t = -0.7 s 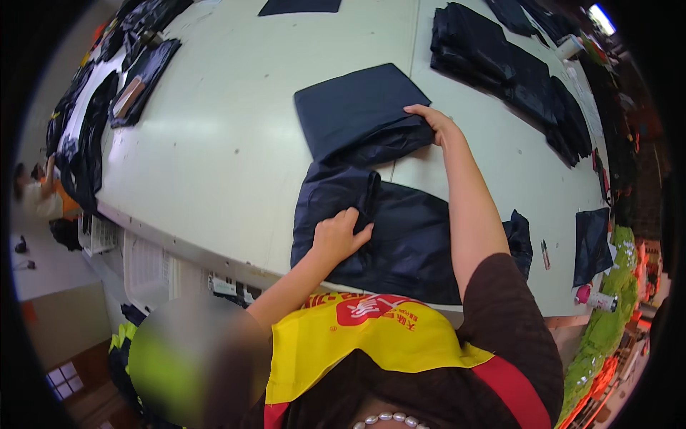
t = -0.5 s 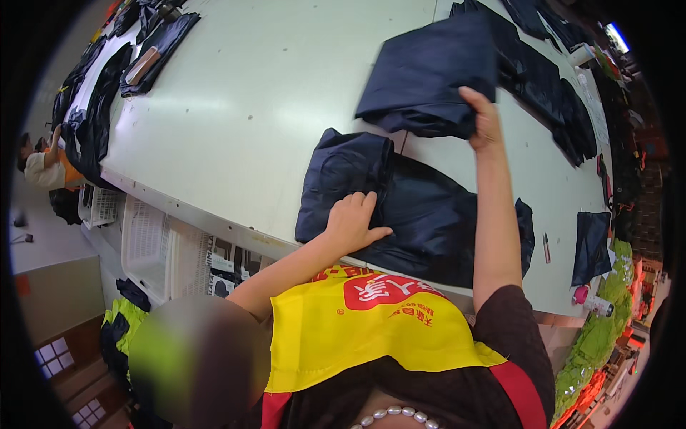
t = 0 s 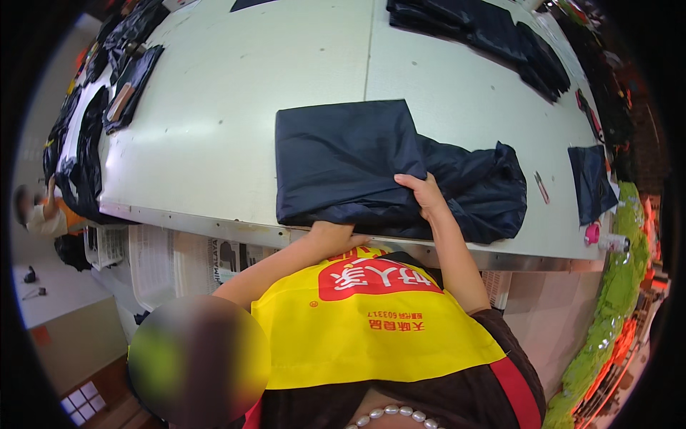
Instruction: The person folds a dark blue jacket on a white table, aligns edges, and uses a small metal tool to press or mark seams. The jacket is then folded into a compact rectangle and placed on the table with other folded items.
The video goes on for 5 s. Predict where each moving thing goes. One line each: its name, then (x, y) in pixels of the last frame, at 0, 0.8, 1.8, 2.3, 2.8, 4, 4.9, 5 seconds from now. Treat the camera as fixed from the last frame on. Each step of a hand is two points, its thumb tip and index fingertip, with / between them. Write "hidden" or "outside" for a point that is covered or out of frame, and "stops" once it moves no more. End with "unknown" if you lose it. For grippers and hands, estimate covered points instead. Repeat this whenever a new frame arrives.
dark blue jacket: (456, 191) (449, 188) (356, 160) (379, 116) (393, 144) (390, 128) (431, 106) (435, 104)
folded dark blue rectangular garment: (345, 161) (337, 174) (308, 208) hidden hidden hidden hidden hidden
left hand: (368, 239)/(361, 212) (374, 196)/(369, 145) (297, 205)/(296, 196) (329, 217)/(334, 221) (310, 6)/outside (340, 167)/(333, 146) (410, 147)/(398, 130) (421, 142)/(408, 125)
right hand: (397, 175)/(399, 172) (530, 186)/(518, 180) (319, 198)/(317, 170) (362, 192)/(368, 141) (373, 214)/(374, 189) (390, 194)/(387, 172) (472, 202)/(483, 179) (484, 200)/(495, 183)

